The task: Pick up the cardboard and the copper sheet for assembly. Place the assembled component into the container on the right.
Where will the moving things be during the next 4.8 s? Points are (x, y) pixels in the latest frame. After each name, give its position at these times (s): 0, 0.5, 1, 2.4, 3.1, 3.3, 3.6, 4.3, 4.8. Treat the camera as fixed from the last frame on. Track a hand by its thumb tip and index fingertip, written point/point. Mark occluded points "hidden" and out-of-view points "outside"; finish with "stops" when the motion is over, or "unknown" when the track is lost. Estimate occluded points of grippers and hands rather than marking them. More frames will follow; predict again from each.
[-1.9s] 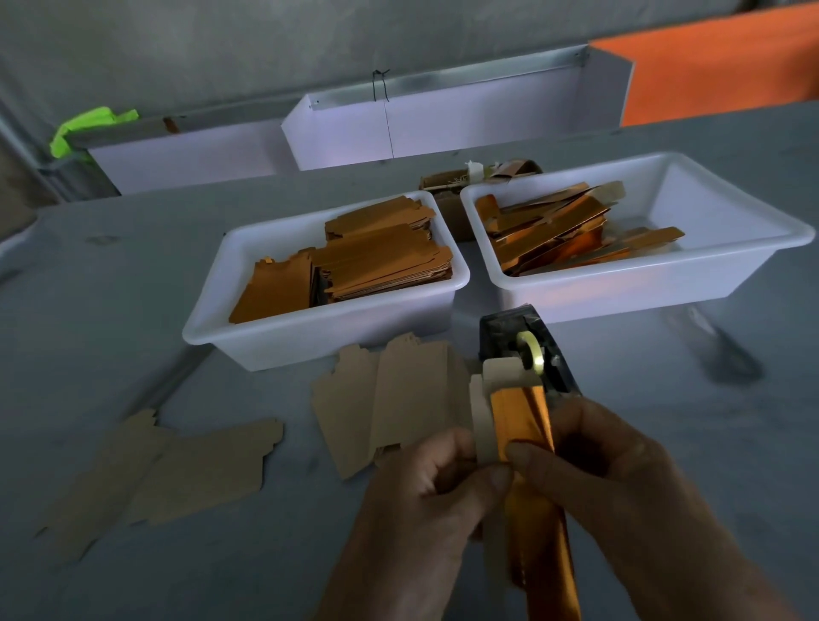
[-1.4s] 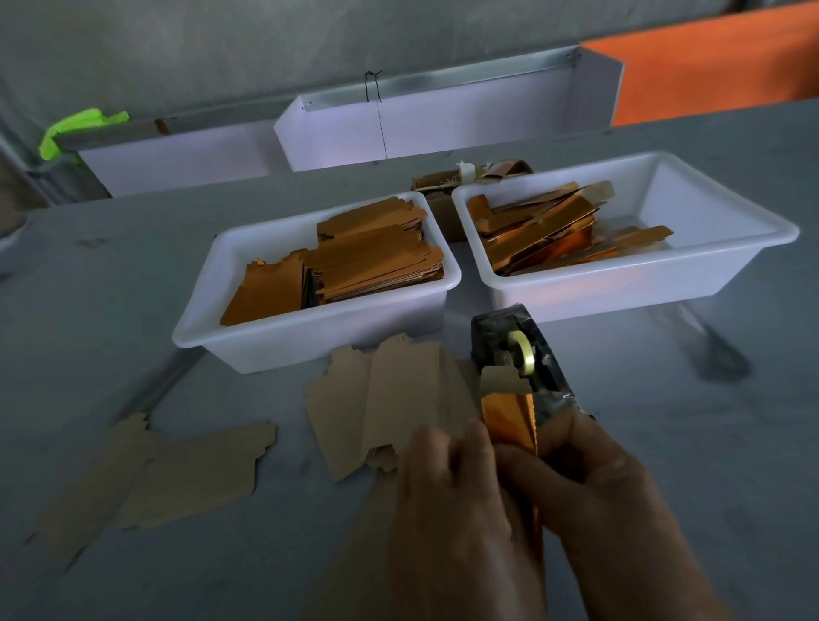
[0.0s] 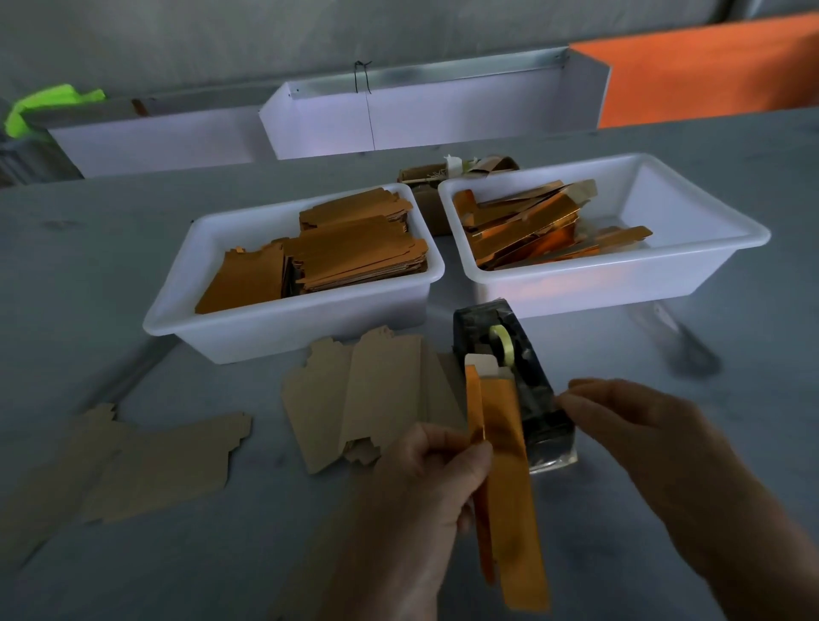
copper foil carton sleeve: (504, 476) (528, 466) (521, 460) (519, 462) (524, 469) (528, 452) (541, 440) (511, 231) (519, 223)
copper foil carton sleeve: hidden hidden hidden hidden hidden hidden (379, 396) (383, 383) (424, 397)
left hand: (487, 444)/(479, 456) (507, 436)/(506, 446) (510, 443)/(504, 446) (526, 447)/(536, 438) (511, 431)/(541, 448) (520, 433)/(548, 456) (518, 448)/(545, 458) (435, 423)/(402, 384) (441, 469)/(434, 472)
right hand: (561, 396)/(558, 404) (529, 411)/(526, 422) (546, 436)/(546, 453) (546, 481)/(509, 450) (508, 454)/(523, 378) (516, 459)/(519, 387) (511, 461)/(544, 362) (544, 212)/(543, 210) (432, 455)/(433, 433)

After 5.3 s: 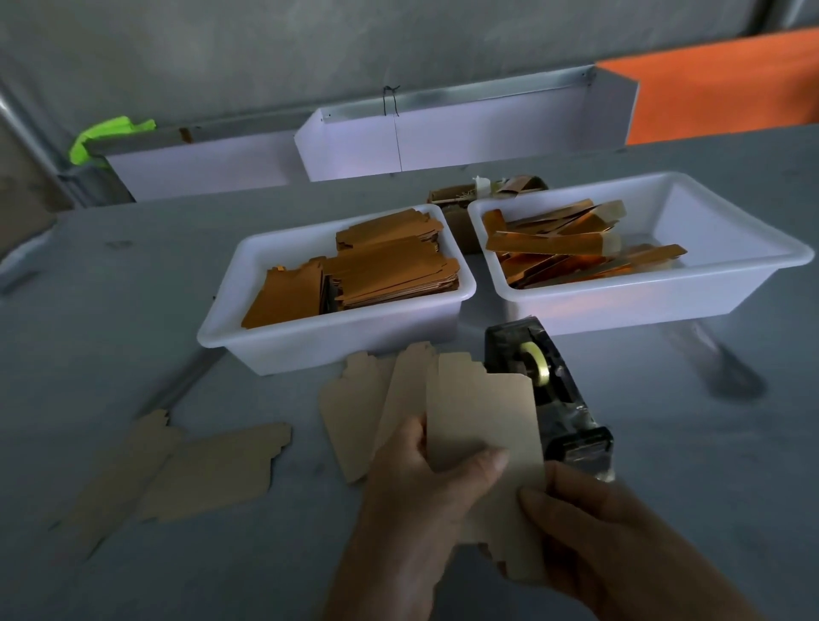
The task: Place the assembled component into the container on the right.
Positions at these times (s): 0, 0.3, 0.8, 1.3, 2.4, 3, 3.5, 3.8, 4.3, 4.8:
copper foil carton sleeve: (486, 461) (488, 465) (484, 457) (523, 523) (532, 517) (559, 491) (567, 472) (564, 472) (583, 463) (577, 470)
left hand: (518, 452)/(472, 418) (511, 448)/(491, 439) (503, 424)/(514, 465) (532, 492)/(543, 475) (518, 519)/(519, 514) (528, 456)/(542, 470) (541, 441)/(559, 456) (536, 442)/(553, 457) (559, 427)/(567, 435) (567, 438)/(573, 434)
right hand: (525, 515)/(486, 499) (515, 497)/(508, 479) (483, 505)/(481, 436) (524, 500)/(504, 461) (519, 487)/(497, 487) (572, 424)/(567, 432) (583, 422)/(560, 435) (580, 449)/(584, 469) (570, 455)/(575, 470) (645, 476)/(634, 472)

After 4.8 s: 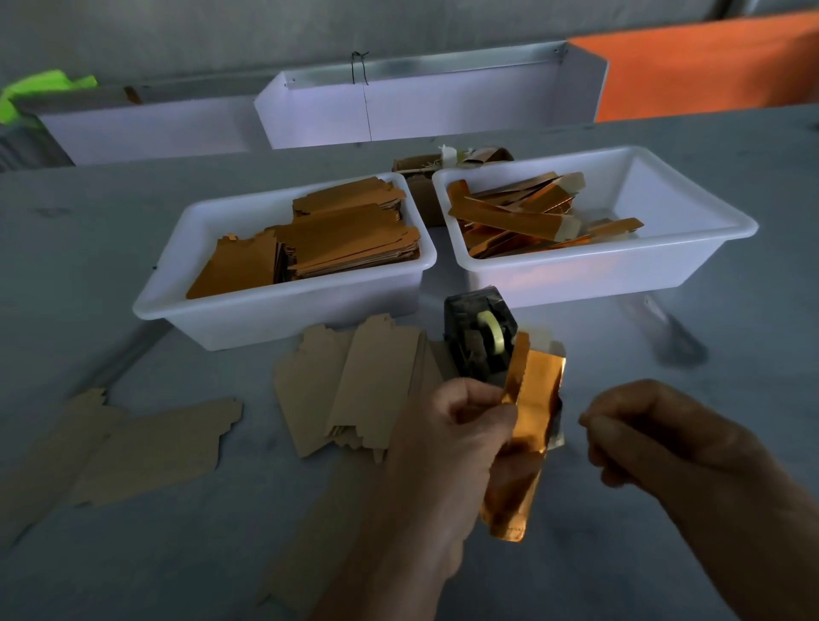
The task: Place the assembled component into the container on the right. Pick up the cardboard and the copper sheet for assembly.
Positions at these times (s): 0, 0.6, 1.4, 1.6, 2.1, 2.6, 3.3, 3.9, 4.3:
copper foil carton sleeve: (526, 433) (522, 458) (533, 436) (534, 428) (505, 438) (535, 199) stops
copper foil carton sleeve: (375, 380) (375, 380) (375, 380) (375, 380) (375, 380) (373, 374) (398, 408) (399, 438) (401, 433)
left hand: (519, 404)/(526, 400) (525, 442)/(533, 432) (521, 435)/(549, 439) (511, 436)/(540, 438) (476, 402)/(460, 384) (410, 487)/(393, 463) (393, 412)/(326, 352) (415, 421)/(395, 403) (439, 418)/(450, 423)
right hand: (591, 437)/(581, 433) (542, 464)/(533, 345) (523, 450)/(516, 368) (505, 450)/(520, 351) (493, 434)/(490, 391) (469, 331)/(456, 323) (421, 432)/(426, 425) (421, 457)/(434, 453) (402, 475)/(399, 419)

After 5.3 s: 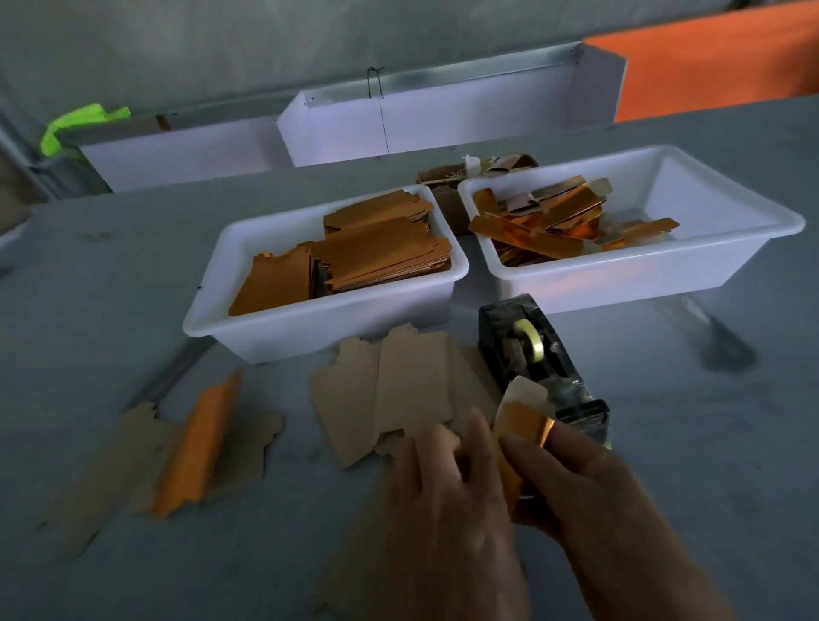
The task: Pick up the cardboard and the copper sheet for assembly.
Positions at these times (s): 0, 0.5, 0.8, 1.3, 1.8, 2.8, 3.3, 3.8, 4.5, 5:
copper foil carton sleeve: (520, 467) (520, 487) (524, 477) (530, 462) (552, 442) (559, 435) (560, 439) (564, 462) (565, 457) (567, 415)
left hand: (493, 521)/(488, 443) (499, 534)/(499, 494) unknown
right hand: (494, 438)/(473, 433) (489, 460)/(476, 444) unknown

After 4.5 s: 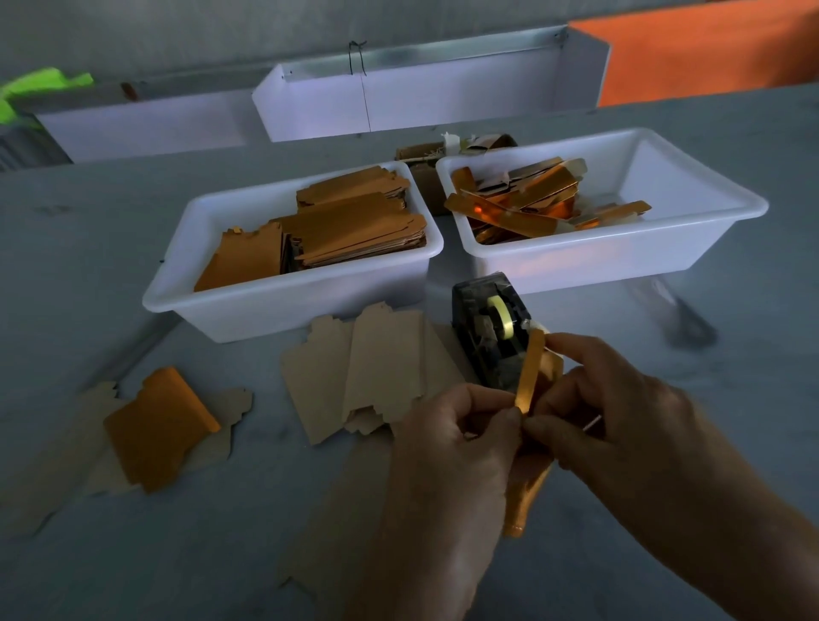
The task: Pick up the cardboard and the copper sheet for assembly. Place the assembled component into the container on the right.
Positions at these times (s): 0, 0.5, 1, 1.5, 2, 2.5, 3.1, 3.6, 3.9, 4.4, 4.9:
copper foil carton sleeve: (530, 429) (533, 387) (525, 220) (516, 172) stops
copper foil carton sleeve: (385, 362) (385, 362) (385, 353) (388, 350) (429, 375) (424, 380) (440, 386) (446, 386) (447, 386) (468, 422) (503, 466)
left hand: (520, 399)/(547, 410) (515, 408)/(525, 378) (424, 380)/(393, 343) (393, 430)/(400, 431) (449, 418)/(427, 390) (419, 390)/(406, 387) (451, 382)/(443, 376) (453, 396)/(442, 391) (454, 395)/(454, 380) (478, 405)/(479, 451) (488, 434)/(504, 418)
right hand: (518, 418)/(521, 352) (516, 430)/(540, 347) (538, 205)/(535, 207) (453, 380)/(445, 367) (457, 394)/(478, 431) (453, 396)/(481, 416) (472, 409)/(488, 440) (466, 430)/(482, 437) (449, 428)/(471, 387) (471, 422)/(472, 373) (512, 434)/(487, 402)

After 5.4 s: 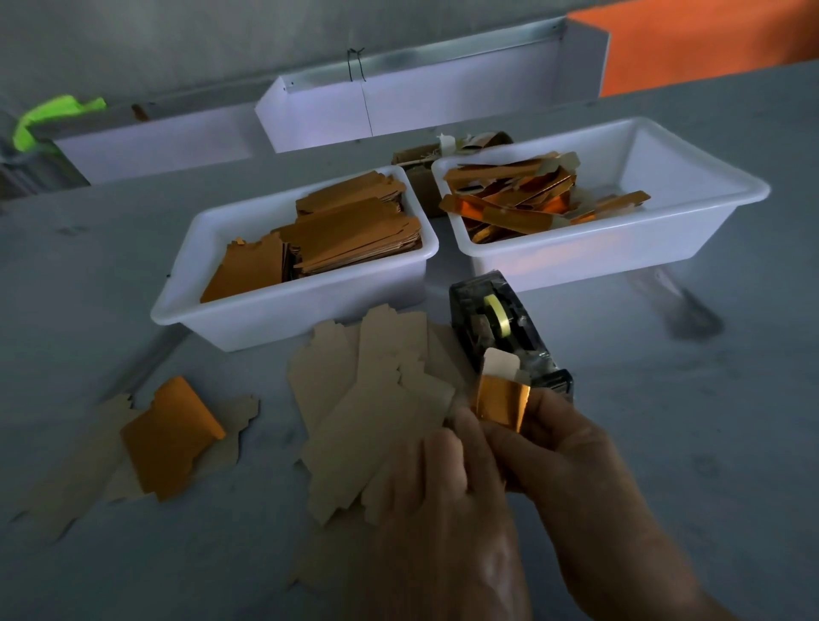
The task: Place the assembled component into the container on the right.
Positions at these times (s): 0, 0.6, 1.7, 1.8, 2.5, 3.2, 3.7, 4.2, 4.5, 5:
copper foil carton sleeve: (499, 442) (488, 474) (519, 394) (517, 393) (538, 396) (534, 414) (536, 420) (538, 393) (543, 368) (508, 352)
left hand: (470, 484)/(457, 434) (488, 455)/(479, 463) (501, 383)/(514, 400) (501, 383)/(512, 397) (529, 374)/(535, 387) (539, 410)/(539, 411) (531, 406)/(555, 410) (525, 390)/(553, 417) (537, 384)/(551, 392) (486, 376)/(513, 386)
right hand: (470, 429)/(468, 416) (467, 415)/(462, 435) (541, 373)/(534, 391) (543, 379)/(544, 393) (549, 387)/(555, 402) (536, 417)/(514, 404) (524, 409)/(533, 323) (522, 409)/(532, 353) (517, 395)/(537, 350) (481, 393)/(514, 323)

